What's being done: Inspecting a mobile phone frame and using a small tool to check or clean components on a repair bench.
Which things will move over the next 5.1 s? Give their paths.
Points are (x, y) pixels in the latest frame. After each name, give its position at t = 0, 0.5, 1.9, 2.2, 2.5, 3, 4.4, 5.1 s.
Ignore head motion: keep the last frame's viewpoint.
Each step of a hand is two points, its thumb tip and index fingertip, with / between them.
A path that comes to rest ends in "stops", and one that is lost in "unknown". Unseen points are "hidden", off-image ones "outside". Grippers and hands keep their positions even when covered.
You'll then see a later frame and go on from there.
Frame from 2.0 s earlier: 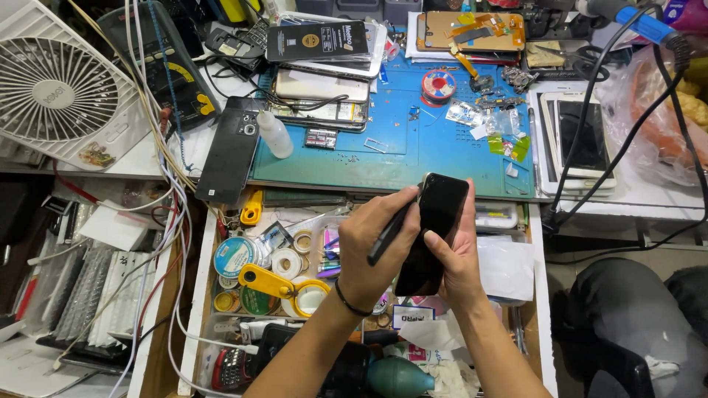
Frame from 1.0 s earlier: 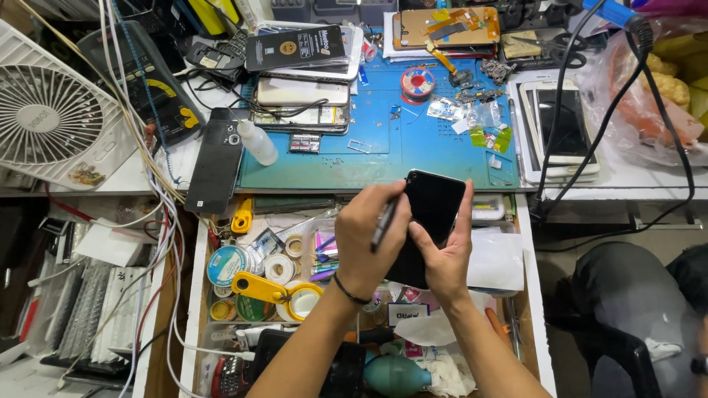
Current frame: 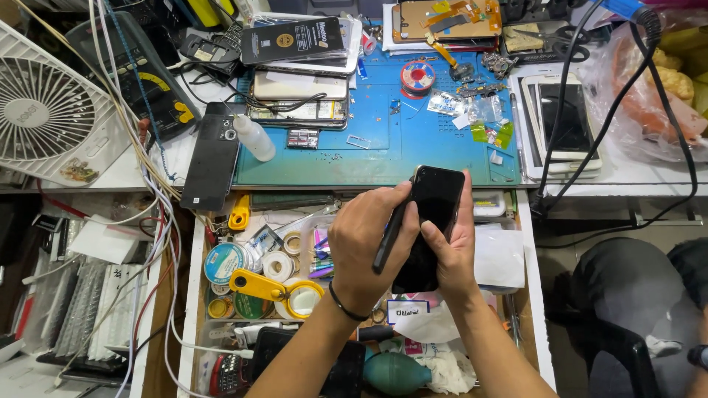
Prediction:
black smartphone with exposed back: (429, 229) (435, 226) (449, 220) (448, 225) (439, 221) (450, 220) (466, 215) (471, 217)
black-handled blade tool: (392, 231) (400, 234) (407, 249) (402, 247) (393, 237) (387, 260) (380, 288) (404, 294)
left hand: (414, 204)/(414, 187) (414, 200)/(415, 185) (427, 213)/(430, 200) (423, 213)/(426, 201) (413, 206)/(417, 195) (414, 240)/(409, 228) (408, 259)/(403, 248) (421, 264)/(422, 249)
right hand: (422, 227)/(466, 174) (421, 228)/(480, 181) (436, 217)/(500, 174) (433, 214)/(493, 171) (429, 213)/(486, 173) (450, 213)/(502, 178) (473, 205)/(519, 176) (467, 212)/(530, 184)

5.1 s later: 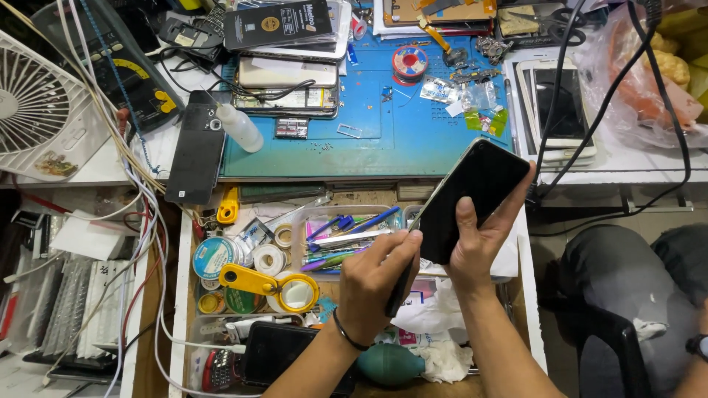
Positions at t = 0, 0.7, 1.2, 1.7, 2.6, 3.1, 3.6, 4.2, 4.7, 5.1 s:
black-handled blade tool: (402, 282) (387, 282) (390, 292) (392, 290) (389, 290) (388, 277) (381, 267) (342, 294) (380, 288) (397, 296)
left hand: (418, 251)/(419, 235) (411, 256)/(410, 242) (416, 264)/(415, 254) (416, 262)/(418, 249) (415, 262)/(415, 252) (411, 248)/(412, 241) (405, 250)/(407, 245) (364, 264)/(357, 248) (407, 269)/(404, 280) (429, 268)/(424, 257)
right hand: (465, 197)/(529, 168) (463, 196)/(508, 162) (483, 189)/(517, 159) (479, 193)/(529, 166) (480, 194)/(532, 167) (480, 199)/(546, 174) (464, 196)/(521, 163) (480, 194)/(494, 158) (481, 193)/(493, 160) (480, 210)/(502, 160)

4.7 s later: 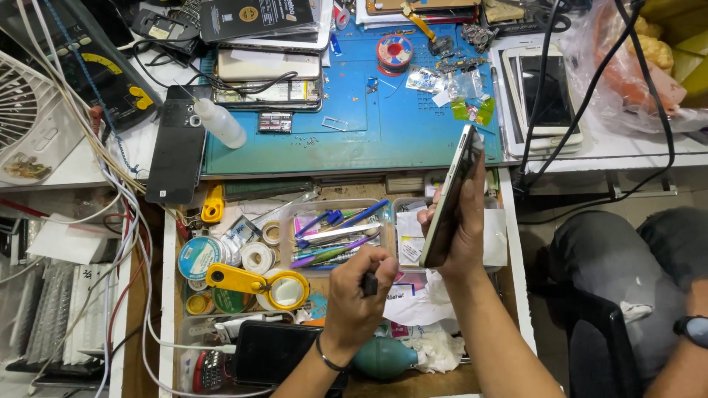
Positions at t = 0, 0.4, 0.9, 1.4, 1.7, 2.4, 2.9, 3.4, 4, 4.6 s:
black-handled blade tool: (368, 283) (385, 291) (351, 293) (330, 257) (370, 289) (410, 291) (393, 241) (310, 208) (355, 218) (354, 222)
left hand: (394, 263)/(393, 274) (416, 262)/(412, 250) (380, 268)/(380, 257) (338, 254)/(358, 240) (390, 259)/(406, 251) (431, 256)/(430, 237) (436, 213)/(420, 217) (332, 196)/(328, 169) (376, 202)/(372, 174) (373, 202)/(372, 178)
right hand: (468, 184)/(480, 150) (466, 200)/(488, 149) (486, 208)/(449, 156) (504, 194)/(437, 159) (507, 193)/(437, 164) (506, 207)/(427, 157) (445, 205)/(434, 192) (447, 182)/(436, 173) (443, 189)/(430, 175) (440, 193)/(438, 172)

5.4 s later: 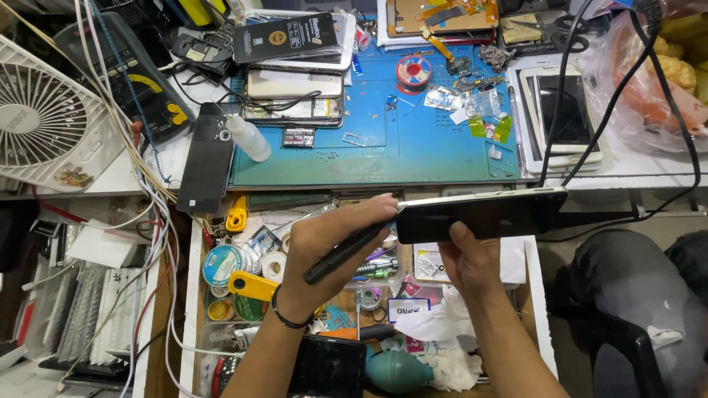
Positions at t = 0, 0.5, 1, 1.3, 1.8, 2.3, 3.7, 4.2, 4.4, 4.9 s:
black smartphone with exposed back: (479, 216) (479, 218) (472, 226) (457, 233) (444, 224) (457, 210) (486, 213) (481, 209) (485, 216) (484, 217)
black-handled blade tool: (350, 248) (348, 255) (352, 266) (350, 275) (330, 246) (324, 248) (385, 254) (334, 258) (342, 281) (362, 297)
left hand: (388, 228)/(394, 212) (382, 237)/(394, 228) (373, 239)/(396, 232) (361, 246)/(386, 235) (363, 242)/(374, 233) (357, 231)/(346, 209) (412, 213)/(409, 204) (369, 238)/(352, 217) (389, 257)/(386, 239) (398, 266)/(407, 251)
right hand: (454, 223)/(460, 198) (450, 226)/(454, 206) (437, 231)/(445, 211) (427, 237)/(425, 226) (423, 239)/(419, 225) (454, 213)/(438, 192) (471, 212)/(466, 190) (464, 217)/(475, 183) (461, 224)/(461, 194) (453, 238)/(444, 210)

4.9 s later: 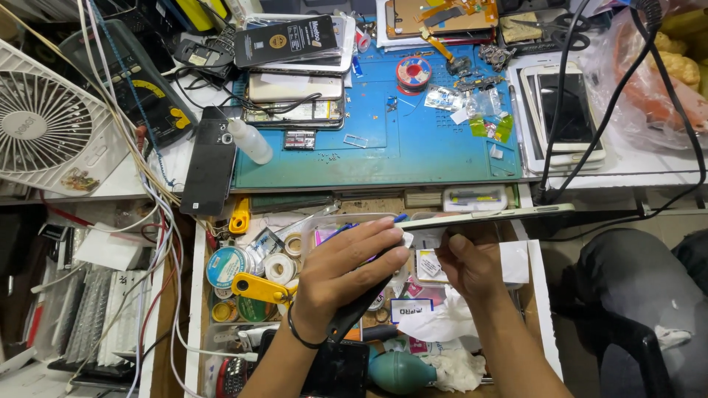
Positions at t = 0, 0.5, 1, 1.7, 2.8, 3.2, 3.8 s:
black smartphone with exposed back: (485, 217) (481, 221) (467, 221) (463, 207) (478, 207) (488, 209) (490, 206)
black-handled blade tool: (362, 297) (351, 294) (362, 278) (311, 257) (388, 245) (389, 258) (327, 239)
left hand: (397, 267)/(405, 252) (378, 268)/(396, 248) (379, 250)/(389, 235) (346, 239)/(341, 214) (415, 223)/(411, 211) (421, 227)/(413, 218) (351, 234)/(358, 236)
right hand: (454, 238)/(445, 210) (448, 241)/(443, 218) (434, 234)/(439, 210) (451, 216)/(450, 187) (482, 206)/(458, 189) (485, 208)/(462, 191) (475, 213)/(478, 182)

